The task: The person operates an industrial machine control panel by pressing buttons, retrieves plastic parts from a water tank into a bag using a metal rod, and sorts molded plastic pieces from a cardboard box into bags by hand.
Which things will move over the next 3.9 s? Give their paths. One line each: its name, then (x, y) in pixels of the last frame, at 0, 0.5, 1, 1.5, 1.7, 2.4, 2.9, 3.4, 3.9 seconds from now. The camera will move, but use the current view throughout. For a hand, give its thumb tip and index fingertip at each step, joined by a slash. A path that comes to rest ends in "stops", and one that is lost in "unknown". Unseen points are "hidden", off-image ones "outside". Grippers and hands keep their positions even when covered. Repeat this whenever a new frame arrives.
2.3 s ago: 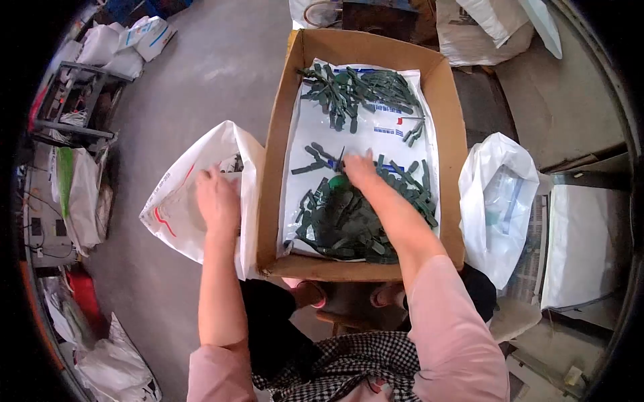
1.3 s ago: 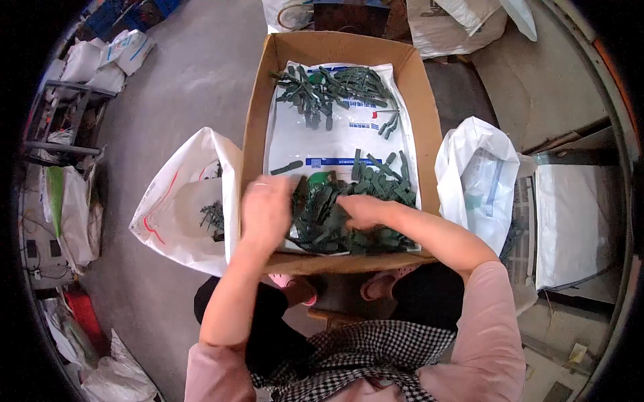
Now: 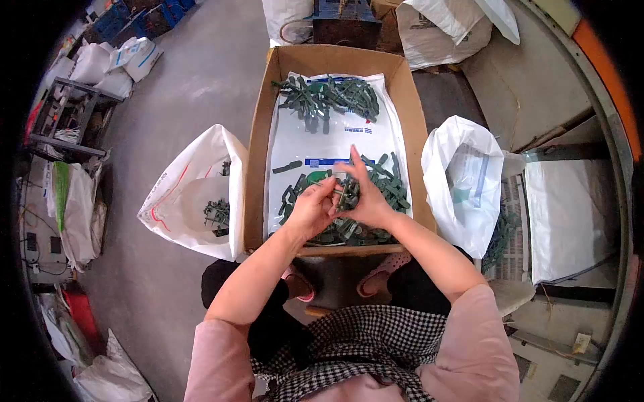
handful of green plastic pieces: hidden hidden (348, 191) (353, 174) (375, 152) (458, 188) hidden hidden hidden
handful of green plastic pieces: hidden hidden hidden hidden hidden hidden (354, 171) (358, 175) (367, 168)
left hand: (332, 177)/(338, 188) (219, 170)/(212, 164) (351, 199)/(319, 196) (360, 183)/(337, 181) (384, 169)/(364, 160) (477, 185)/(467, 172) (333, 168)/(309, 156) (360, 188)/(333, 194) (367, 182)/(367, 198)
right hand: (333, 213)/(354, 148) (369, 207)/(386, 187) (352, 207)/(370, 190) (354, 198)/(364, 172) (378, 186)/(391, 149) (448, 184)/(458, 169) (370, 158)/(378, 149) (358, 200)/(370, 186) (366, 193)/(382, 184)

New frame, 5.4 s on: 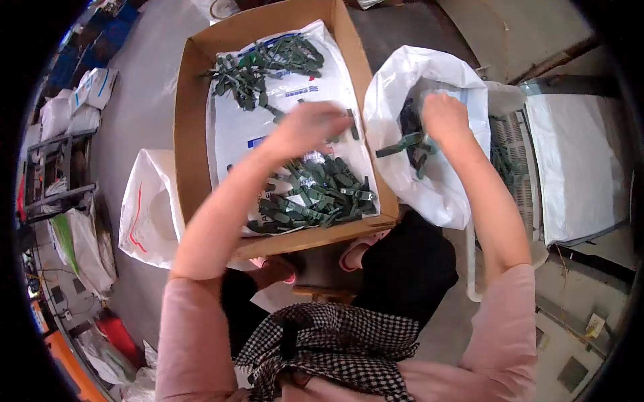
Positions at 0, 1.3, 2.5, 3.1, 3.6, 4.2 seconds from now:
small pile of green plastic sprues: (264, 68) (264, 68) (265, 62) (273, 110) (289, 177) (289, 177)
handful of green plastic pieces: (317, 193) (290, 152) hidden hidden hidden hidden
left hand: (342, 125)/(340, 128) (280, 136)/(287, 142) (250, 79)/(224, 68) (256, 170)/(262, 166) (265, 113)/(247, 93) (272, 185)/(276, 183)
right hand: (426, 110)/(427, 114) (291, 131)/(306, 125) (329, 74)/(327, 48) (300, 111)/(289, 85) (323, 231)/(308, 195) (470, 256)/(475, 249)

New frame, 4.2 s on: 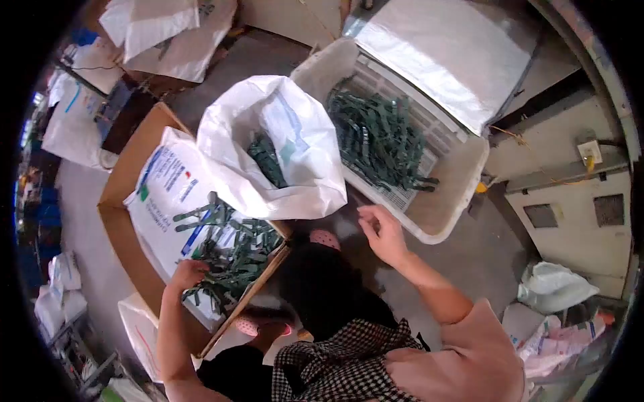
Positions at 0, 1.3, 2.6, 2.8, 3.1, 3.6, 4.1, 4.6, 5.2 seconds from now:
white plastic sack with blue print: (272, 149) (230, 130) (213, 131) stops
white slotted plastic basket: (392, 141) (392, 141) (400, 146) (426, 142) (475, 133) (148, 108) (100, 113) (334, 46) (419, 195)
batch of green molded plastic sprues: (377, 141) (377, 141) (393, 148) (423, 142) (462, 95) (200, 101) (188, 224) stops
single green molded sprue: hidden hidden hidden hidden hidden hidden (100, 163) (229, 112) (370, 196)
left hand: (200, 274)/(203, 271) (174, 115)/(177, 93) (351, 141)/(344, 145) (341, 150)/(339, 148) (288, 202)/(287, 170) (170, 268)/(175, 253) (146, 232)/(153, 212) (137, 278)/(146, 228) (398, 217)/(392, 211)
right hand: (364, 221)/(363, 212) (282, 142)/(269, 121) (502, 187)/(501, 186) (554, 182)/(552, 181) unknown

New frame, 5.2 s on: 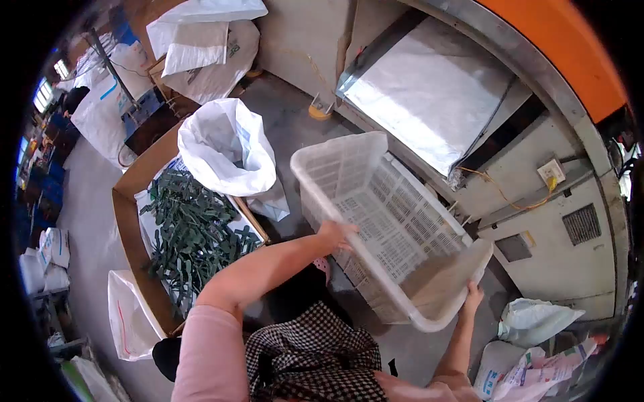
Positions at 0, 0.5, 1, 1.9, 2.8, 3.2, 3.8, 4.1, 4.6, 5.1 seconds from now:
white slotted plastic basket: (390, 229) (380, 243) (380, 243) (376, 232) stops
single green molded sprue: (336, 213) (372, 245) (366, 243) hidden hidden hidden hidden hidden hidden hidden
small green plastic scraps: hidden hidden hidden hidden hidden (296, 113) (296, 113) (296, 113) (271, 115) hidden
left hand: (355, 229)/(354, 227) (247, 232)/(251, 233) (246, 273)/(249, 276) (195, 294)/(195, 289) (180, 164)/(179, 158) (175, 170)/(168, 171) (179, 169)/(175, 172) (173, 180)/(169, 184) (183, 176)/(174, 177) (190, 171)/(185, 172)
right hand: (469, 282)/(472, 278) (430, 269)/(441, 255) (362, 263)/(371, 250) (296, 202)/(305, 187) (339, 158)/(343, 152) (340, 140)/(343, 133) (291, 111)/(292, 107) (284, 106)/(284, 102) (262, 107)/(261, 106) (149, 141)/(146, 138)

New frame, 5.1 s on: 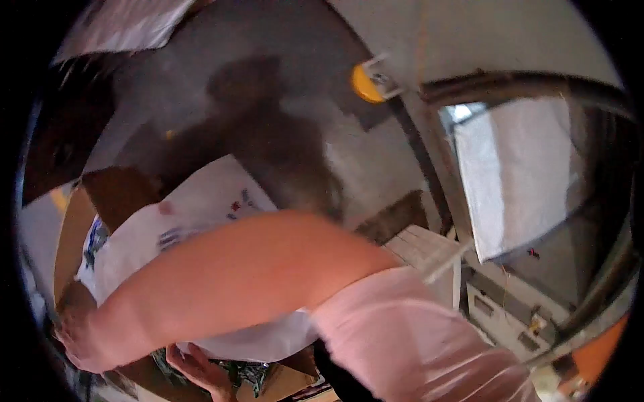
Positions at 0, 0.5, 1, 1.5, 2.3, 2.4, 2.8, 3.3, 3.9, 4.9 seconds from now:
white slotted plastic basket: (428, 259) (428, 259) (428, 259) (401, 306) (436, 302) (429, 291) (414, 263) (411, 246) (385, 261) (385, 261)
small translucent plastic scrap: hidden hidden hidden hidden (370, 250) (389, 264) (385, 243) (380, 224) (376, 208) hidden
left hand: (187, 347)/(172, 339) (190, 359)/(167, 352) (191, 356)/(169, 346) (220, 393)/(198, 381) (377, 350)/(355, 334) (378, 322)/(350, 312) (346, 314)/(331, 314) (346, 298)/(327, 289) (309, 398)/(307, 396) (133, 326)/(117, 316)
right hand: (81, 338)/(68, 329) (390, 159)/(394, 157) (420, 181)/(422, 189) (436, 272)/(433, 270) (394, 276)/(396, 268) (419, 304)/(420, 298) (429, 336)/(438, 340) (430, 317)/(430, 320) (366, 217)/(381, 204) (341, 348)/(348, 341)

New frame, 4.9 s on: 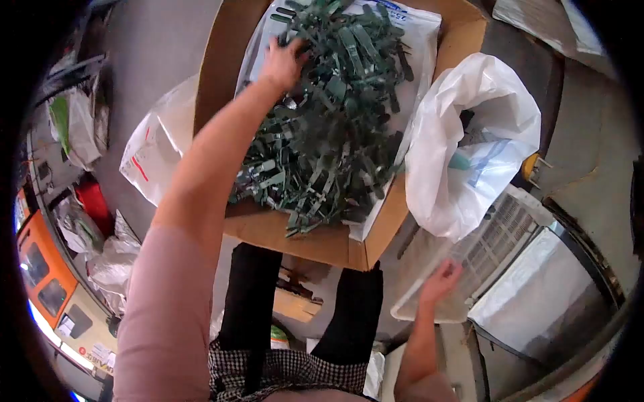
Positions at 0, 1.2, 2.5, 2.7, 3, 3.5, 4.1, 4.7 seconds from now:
small translucent plastic scrap: hidden (143, 267) (115, 317) (117, 320) hidden hidden hidden hidden
left hand: (304, 65)/(305, 42) (126, 324)/(128, 319) (156, 352)/(157, 351) (157, 350)/(158, 349) (166, 346)/(169, 345) (160, 354)/(161, 354) (152, 350)/(153, 349) (170, 350)/(171, 349)
right hand: (445, 260)/(448, 261) (121, 284)/(124, 279) (110, 323)/(110, 323) (113, 325)/(113, 324) (114, 329)/(114, 327) (119, 315)/(120, 314) (111, 295)/(112, 293) (128, 318)/(127, 317)

